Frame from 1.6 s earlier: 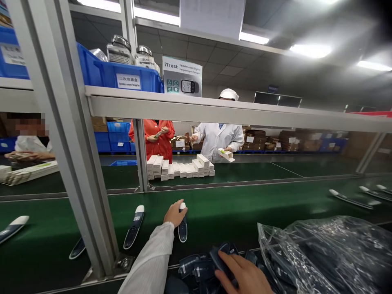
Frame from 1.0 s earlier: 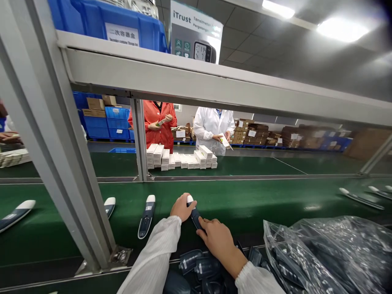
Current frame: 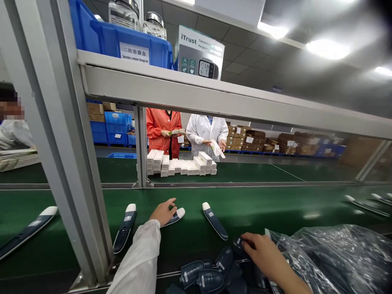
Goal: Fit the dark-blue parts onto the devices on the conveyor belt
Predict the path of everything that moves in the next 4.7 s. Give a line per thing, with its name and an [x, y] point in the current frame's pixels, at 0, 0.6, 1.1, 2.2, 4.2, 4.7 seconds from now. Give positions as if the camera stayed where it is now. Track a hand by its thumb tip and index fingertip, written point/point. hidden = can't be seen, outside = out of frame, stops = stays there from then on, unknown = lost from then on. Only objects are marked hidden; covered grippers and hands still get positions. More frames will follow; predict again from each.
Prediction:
dark-blue device with white tip: [173, 217] [184, 228] [194, 224] [299, 216] stops
dark-blue device with white tip: [125, 229] [125, 229] [125, 229] [182, 226] [264, 214] [264, 214]
dark-blue plastic cover: [240, 246] [218, 226] [199, 234] [307, 223] stops
dark-blue plastic cover: hidden hidden hidden [215, 243] [272, 220] [272, 220]
dark-blue plastic cover: hidden hidden hidden hidden [236, 227] [222, 222]
left hand: [176, 206]/[175, 199] [188, 214]/[187, 202] [193, 213]/[188, 211] [180, 206]/[178, 204] unknown
right hand: [245, 244]/[238, 243] [221, 225]/[216, 221] [201, 243]/[196, 231] [218, 238]/[211, 234] [205, 222]/[200, 216] unknown

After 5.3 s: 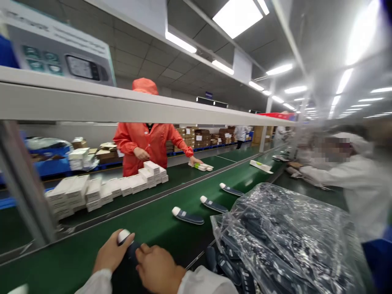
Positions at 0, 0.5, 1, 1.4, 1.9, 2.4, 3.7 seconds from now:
dark-blue device with white tip: [130, 247] [125, 259] stops
dark-blue device with white tip: hidden outside outside [100, 282] [110, 274] [127, 260] [127, 260]
dark-blue plastic cover: [135, 256] [131, 266] stops
dark-blue plastic cover: hidden hidden [207, 258] [147, 269] [116, 284] [135, 265] [135, 265]
left hand: [132, 232]/[128, 233] [99, 234]/[86, 232] [77, 268]/[74, 265] [105, 249]/[98, 256] [116, 249]/[108, 253] [82, 245]/[70, 248] [90, 255]/[83, 263]
right hand: [136, 276]/[136, 260] [185, 238]/[181, 234] [214, 263]/[207, 253] [147, 274]/[145, 262] [118, 293]/[117, 282] outside [136, 264]/[129, 261]

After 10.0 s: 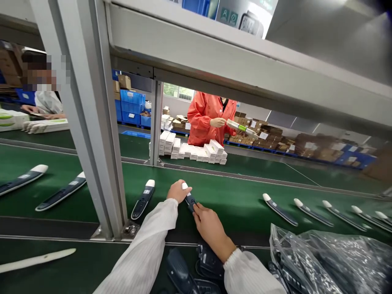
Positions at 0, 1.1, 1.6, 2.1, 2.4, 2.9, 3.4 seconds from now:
dark-blue device with white tip: [190, 199] [198, 226] stops
dark-blue device with white tip: [143, 199] [169, 204] [174, 206] [177, 208] [184, 203] [196, 202] [205, 204]
dark-blue plastic cover: [194, 207] [240, 215] stops
dark-blue plastic cover: hidden hidden hidden hidden [189, 211] [199, 209] [210, 211]
left hand: [190, 188]/[185, 185] [181, 191]/[181, 188] [179, 189]/[178, 190] [179, 193]/[175, 190] [184, 190]/[180, 190] [193, 190]/[189, 189] [161, 180]/[157, 174]

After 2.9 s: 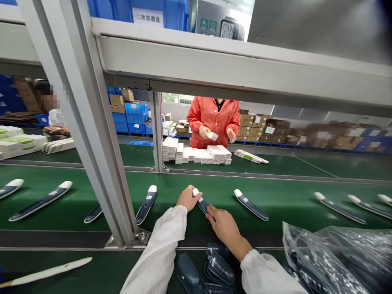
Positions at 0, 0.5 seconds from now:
dark-blue device with white tip: [203, 205] [213, 206]
dark-blue plastic cover: [208, 212] [219, 213]
left hand: [200, 193]/[196, 192] [168, 186]/[164, 180]
right hand: [210, 215]/[206, 208] [225, 252]/[220, 250]

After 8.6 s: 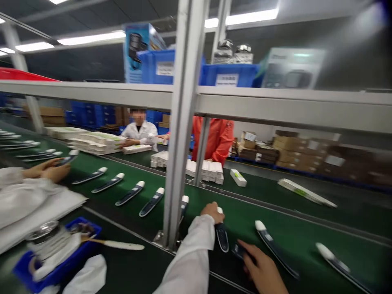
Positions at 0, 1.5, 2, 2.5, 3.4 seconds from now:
dark-blue device with white tip: [222, 233] [261, 243] stops
dark-blue device with white tip: [183, 210] hidden [223, 232] [232, 229] [258, 238]
dark-blue device with white tip: hidden hidden [191, 216] [191, 216] [217, 219]
dark-blue plastic cover: [241, 252] [270, 253] stops
left hand: [224, 220]/[220, 212] [219, 214]/[215, 209] [223, 212]/[218, 209] [233, 214]/[226, 212] [221, 212]/[220, 207]

